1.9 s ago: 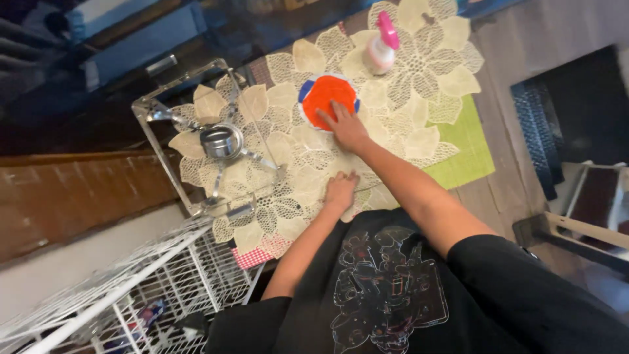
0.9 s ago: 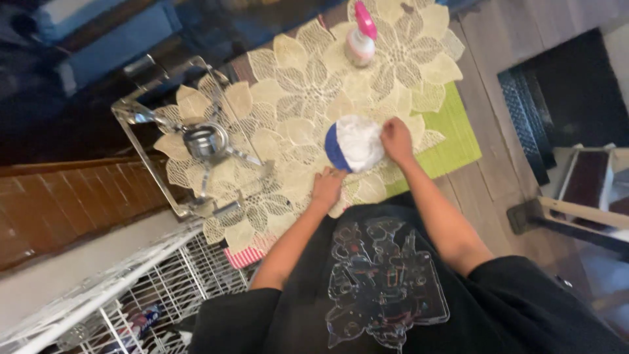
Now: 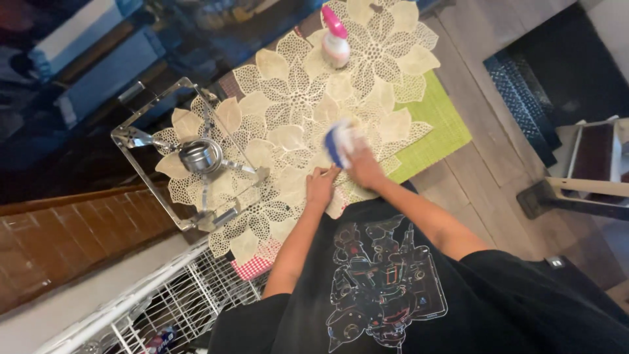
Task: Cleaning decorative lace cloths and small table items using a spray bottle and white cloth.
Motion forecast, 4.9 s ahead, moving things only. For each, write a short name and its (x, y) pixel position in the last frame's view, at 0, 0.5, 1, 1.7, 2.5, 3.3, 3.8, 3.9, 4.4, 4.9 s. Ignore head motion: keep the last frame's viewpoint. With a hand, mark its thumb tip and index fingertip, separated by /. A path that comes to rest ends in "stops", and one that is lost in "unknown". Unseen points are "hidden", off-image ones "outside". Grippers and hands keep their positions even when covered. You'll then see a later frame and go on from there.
orange, white and blue cleaning cloth: (343, 144) (391, 122) (340, 156) (409, 110) (342, 143) (352, 114) (340, 170) (352, 150) (363, 176) (408, 170)
cream flower-shaped lace doily: (369, 149) (369, 149) (369, 149) (373, 146) (337, 151) (330, 150) (336, 152) (334, 150) (328, 145) (374, 81)
left hand: (332, 184)/(340, 168) (335, 180)/(340, 172) (330, 186)/(340, 171) (349, 159)/(352, 149) (314, 181)/(308, 175) (317, 180)/(309, 177) (318, 179)/(310, 176) (317, 179)/(309, 175) (315, 177)/(309, 167) (377, 154)/(390, 135)
right hand: (344, 167)/(342, 144) (386, 145)/(392, 121) (346, 176)/(344, 153) (427, 119)/(422, 109) (352, 157)/(344, 136) (357, 137)/(360, 112) (353, 178)/(343, 161) (364, 159)/(360, 141) (370, 174)/(368, 168) (427, 146)/(422, 144)

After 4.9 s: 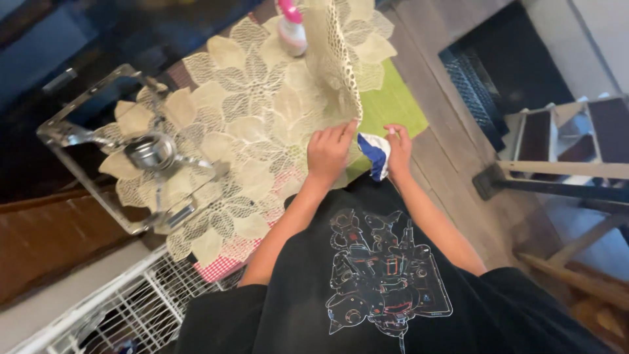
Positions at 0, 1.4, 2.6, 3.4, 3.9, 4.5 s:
orange, white and blue cleaning cloth: (374, 155) (287, 148) (298, 213) (286, 203) (322, 191) (313, 198)
spray bottle with pink trigger: (292, 30) (297, 37) (354, 170) (366, 179) (353, 176) (369, 173)
cream flower-shaped lace doily: (334, 64) (390, 116) stops
cream flower-shaped lace doily: (280, 143) (280, 143) (280, 143) (280, 143) (297, 158) (302, 146)
left hand: (344, 139)/(354, 118) (274, 124)/(278, 120) (293, 198)/(260, 183) (260, 188)/(247, 191) (328, 196)/(318, 183) (326, 194)/(322, 189)
right hand: (390, 131)/(385, 129) (289, 59)/(293, 6) (352, 177)/(338, 166) (359, 182)/(349, 170) (346, 179)/(333, 165) (361, 173)/(354, 159)

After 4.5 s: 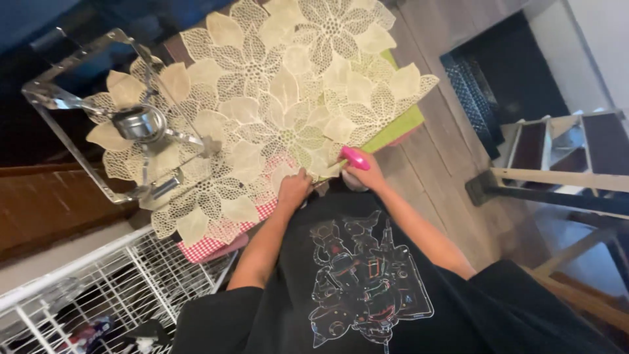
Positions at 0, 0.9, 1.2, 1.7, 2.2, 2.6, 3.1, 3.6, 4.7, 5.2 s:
orange, white and blue cleaning cloth: (296, 188) (270, 201) (279, 170) (281, 176) (291, 150) (293, 187) (294, 168) (296, 179) (282, 163) (281, 176)
spray bottle with pink trigger: (355, 168) (357, 165) (360, 167) (376, 167) (384, 157) (386, 151) (375, 117) (364, 107) stops
cream flower-shaped lace doily: (287, 133) (298, 143) (285, 93) (278, 120) (301, 123) (305, 116) (281, 112) (267, 119) (271, 131) (274, 134)
left hand: (311, 186)/(307, 181) (251, 173)/(251, 168) (249, 146)/(255, 145) (266, 155)/(266, 137) (303, 161)/(304, 162) (291, 165)/(295, 160) (269, 155)/(272, 153) (268, 163)/(271, 164) (273, 167)/(285, 171) (275, 177)/(274, 168)
right hand: (346, 168)/(341, 153) (349, 157)/(343, 143) (354, 163)/(346, 144) (367, 169)/(360, 155) (378, 161)/(367, 137) (378, 150)/(376, 141) (367, 109)/(369, 103) (374, 147)/(386, 124) (288, 182)/(288, 177) (296, 191)/(275, 177)

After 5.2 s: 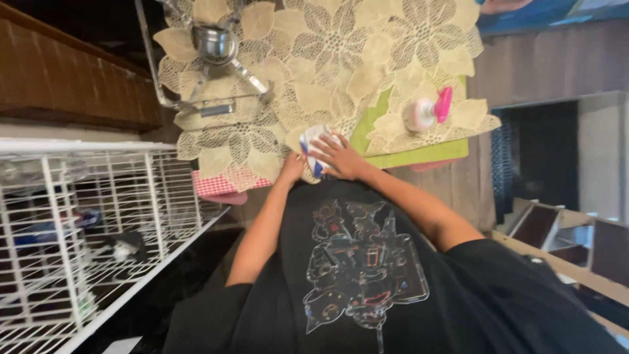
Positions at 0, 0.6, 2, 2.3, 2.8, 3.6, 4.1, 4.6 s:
orange, white and blue cleaning cloth: (316, 149) (360, 97) (320, 129) (368, 95) (347, 95) (355, 116) (346, 133) (348, 86)
cream flower-shaped lace doily: (322, 110) (317, 110) (318, 113) (318, 113) (318, 113) (318, 113) (342, 107) (342, 92)
left hand: (305, 151)/(307, 144) (300, 137)/(285, 117) (302, 148)/(302, 114) (307, 147)/(301, 111) (302, 151)/(300, 113) (304, 130)/(300, 120) (332, 155)/(332, 137) (312, 119)/(312, 106)
right hand: (323, 169)/(310, 149) (370, 108)/(364, 90) (340, 147)/(322, 136) (368, 128)/(360, 105) (346, 117)/(337, 102) (360, 140)/(360, 129) (346, 141)/(353, 137) (352, 110)/(357, 96)

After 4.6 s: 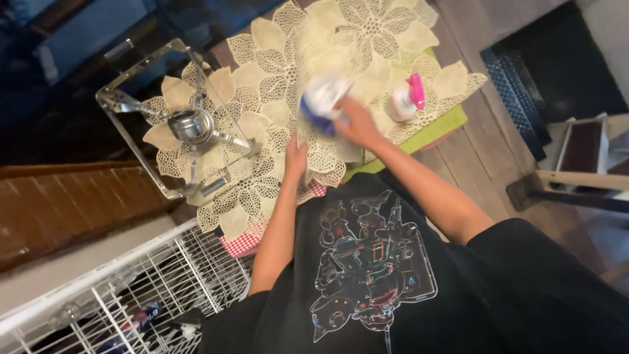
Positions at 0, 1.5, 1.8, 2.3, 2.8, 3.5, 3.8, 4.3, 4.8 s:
orange, white and blue cleaning cloth: (324, 102) (314, 162) (328, 167) (361, 164) (351, 181) (342, 171) (327, 161) (320, 165) (314, 160)
cream flower-shaped lace doily: (322, 108) (323, 125) (326, 126) (327, 138) (326, 135) (328, 129) stops
left hand: (306, 143)/(301, 131) (309, 168)/(299, 156) (311, 164)/(296, 148) (312, 168)/(299, 155) (317, 172)/(298, 159) (330, 165)/(316, 136) (330, 176)/(321, 146) (331, 178)/(322, 152) (329, 174)/(319, 145)
right hand: (336, 122)/(336, 108) (328, 168)/(319, 149) (339, 169)/(335, 162) (363, 151)/(366, 157) (345, 173)/(334, 148) (331, 156)/(332, 154) (308, 142)/(314, 138) (310, 147)/(317, 149) (306, 134)/(312, 142)

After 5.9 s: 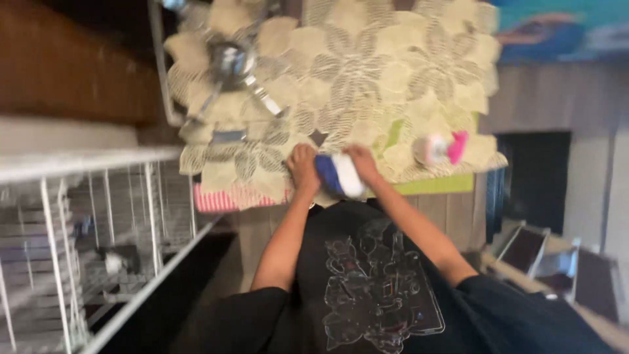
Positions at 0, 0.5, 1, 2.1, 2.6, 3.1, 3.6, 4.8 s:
orange, white and blue cleaning cloth: (339, 175) (435, 180) (449, 176) (472, 239) (476, 252) (415, 237) (389, 238) (388, 224)
spray bottle with pink trigger: (439, 148) (439, 148) (456, 143) (491, 210) (483, 217) (414, 201) (385, 203) (385, 188)
cream flower-shaped lace doily: (352, 143) (426, 114) (461, 110) (466, 156) (481, 164) (461, 179) stops
left hand: (318, 168)/(313, 147) (379, 145)/(376, 136) (426, 139)/(436, 124) (438, 205)/(460, 193) (438, 204)/(454, 192) (334, 189)/(330, 179) (329, 180)/(329, 169) (350, 153)/(348, 126)
right hand: (348, 149)/(343, 153) (449, 164)/(476, 154) (451, 145)/(462, 126) (499, 209)/(512, 196) (484, 219)/(490, 202) (421, 201)/(420, 177) (387, 204)/(386, 180) (382, 189)/(384, 168)

